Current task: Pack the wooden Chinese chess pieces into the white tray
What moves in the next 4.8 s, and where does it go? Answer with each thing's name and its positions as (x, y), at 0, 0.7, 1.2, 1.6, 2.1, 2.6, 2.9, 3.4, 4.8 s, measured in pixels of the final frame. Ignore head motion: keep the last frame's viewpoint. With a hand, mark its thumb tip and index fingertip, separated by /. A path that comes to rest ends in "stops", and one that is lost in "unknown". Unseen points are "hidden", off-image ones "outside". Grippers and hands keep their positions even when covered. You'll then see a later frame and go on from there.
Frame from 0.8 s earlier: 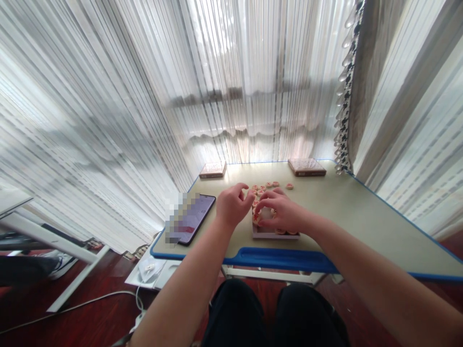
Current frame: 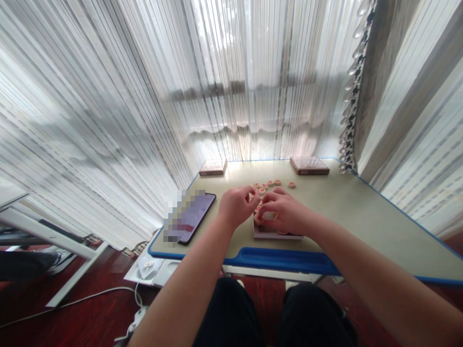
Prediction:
left hand: (257, 194)/(255, 198) (256, 194)/(253, 199) (257, 204)/(253, 215) (250, 196)/(253, 202) (251, 187)/(256, 188) (233, 177)/(244, 181) (238, 178)/(250, 185) (245, 180)/(259, 193) (264, 179)/(263, 189)
right hand: (261, 222)/(260, 219) (262, 216)/(261, 211) (267, 211)/(262, 211) (272, 201)/(268, 202) (284, 180)/(281, 188) (280, 182)/(278, 193) (278, 185)/(275, 191) (276, 184)/(272, 191) (283, 174)/(274, 189)

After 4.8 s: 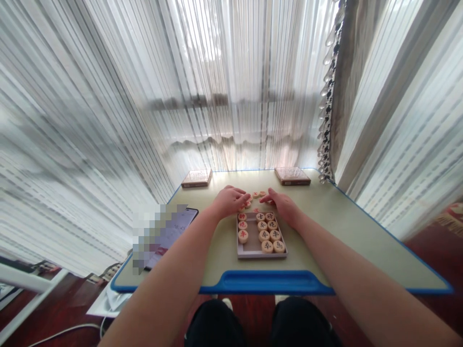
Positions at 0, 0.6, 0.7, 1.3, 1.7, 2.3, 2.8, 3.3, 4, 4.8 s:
round wooden chess piece with red character: hidden hidden hidden (270, 204) (272, 205) (248, 243) (244, 238) (243, 243) (245, 246) (247, 245)
left hand: (249, 193)/(248, 204) (253, 200)/(252, 203) (254, 201)/(253, 205) (245, 192)/(247, 198) (240, 190)/(239, 202) (230, 229)/(235, 233) (230, 243)/(240, 246) (231, 244)/(242, 248) (235, 247)/(245, 251) (239, 249)/(246, 253)
right hand: (267, 188)/(258, 203) (261, 194)/(253, 203) (261, 195)/(253, 204) (270, 201)/(269, 205) (272, 207)/(271, 207) (253, 256)/(246, 247) (246, 256)/(240, 241) (245, 256)/(242, 254) (250, 258)/(241, 257) (253, 258)/(248, 256)

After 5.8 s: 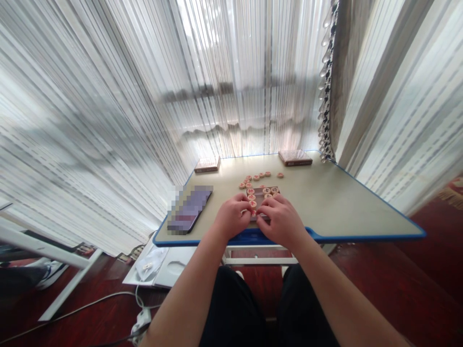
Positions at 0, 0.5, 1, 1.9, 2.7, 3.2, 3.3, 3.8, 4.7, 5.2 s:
left hand: (247, 211)/(253, 216) (240, 206)/(250, 209) (237, 197)/(242, 196) (241, 170)/(240, 178) (244, 170)/(249, 178) (246, 171)/(250, 180) (246, 170)/(251, 180) (248, 170)/(255, 181) (262, 174)/(262, 174) (255, 180)/(254, 185)
right hand: (259, 217)/(257, 217) (259, 216)/(257, 214) (259, 213)/(253, 201) (272, 177)/(269, 172) (279, 178)/(271, 171) (275, 177)/(267, 174) (273, 177)/(267, 176) (272, 179)/(269, 177) (263, 182)/(261, 176) (263, 181)/(263, 177)

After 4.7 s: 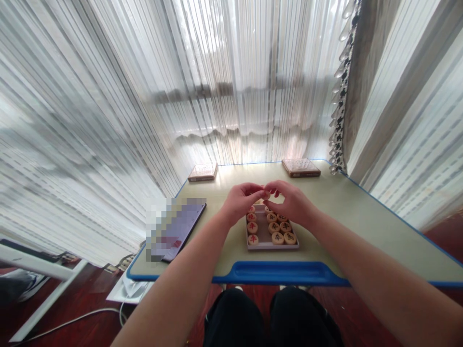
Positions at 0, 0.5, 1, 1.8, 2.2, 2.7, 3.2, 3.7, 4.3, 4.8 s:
round wooden chess piece with red character: (265, 196) (265, 196) (254, 229) (252, 240) stops
left hand: (266, 193)/(265, 191) (257, 198)/(255, 204) (246, 220)/(246, 208) (244, 227)/(248, 229) (244, 232)/(249, 229) (242, 238)/(251, 235) (248, 240)/(253, 238) (244, 243)/(252, 245) stops
right hand: (266, 202)/(265, 195) (267, 200)/(266, 195) (259, 227)/(257, 219) (292, 221)/(290, 210) (261, 242)/(259, 234) (255, 246)/(252, 236) (256, 247)/(251, 239) (262, 246)/(257, 245) (263, 250)/(253, 247) (267, 249)/(256, 246)

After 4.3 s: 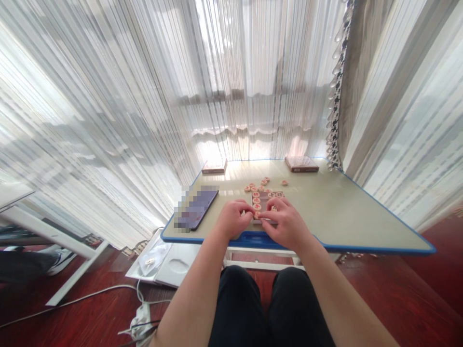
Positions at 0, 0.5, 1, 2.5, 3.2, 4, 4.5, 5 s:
left hand: (248, 214)/(257, 216) (248, 214)/(257, 217) (248, 209)/(254, 211) (291, 222)/(286, 217) (281, 216)/(280, 219) (262, 202)/(270, 203) (247, 176)/(255, 175) (249, 182)/(256, 181)
right hand: (264, 220)/(257, 218) (268, 219)/(259, 218) (287, 210)/(278, 204) (297, 224)/(290, 215) (298, 224)/(292, 216) (298, 215)/(292, 213) (273, 174)/(268, 174) (272, 182)/(262, 184)

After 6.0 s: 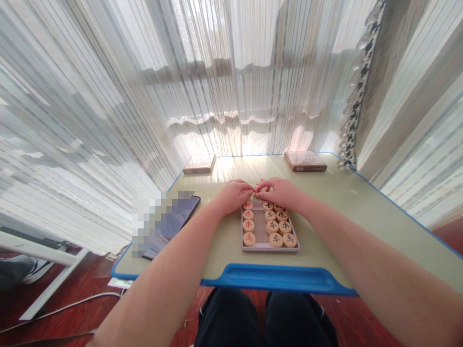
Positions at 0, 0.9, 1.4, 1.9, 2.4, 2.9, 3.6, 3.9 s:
round wooden chess piece with red character: (257, 194) (260, 192) (261, 195) (260, 196) (273, 188) (257, 188) (255, 204) (255, 209)
left hand: (252, 192)/(255, 193) (252, 191)/(254, 193) (259, 193)/(258, 199) (257, 188)/(258, 197) (253, 184)/(255, 191) (257, 194)/(260, 191) (246, 200)/(253, 190) (247, 204)/(252, 189)
right hand: (259, 194)/(256, 193) (261, 192)/(260, 190) (263, 194)/(260, 194) (261, 193)/(262, 195) (270, 189)/(268, 189) (260, 194)/(257, 189) (259, 210)/(249, 197) (260, 209)/(254, 205)

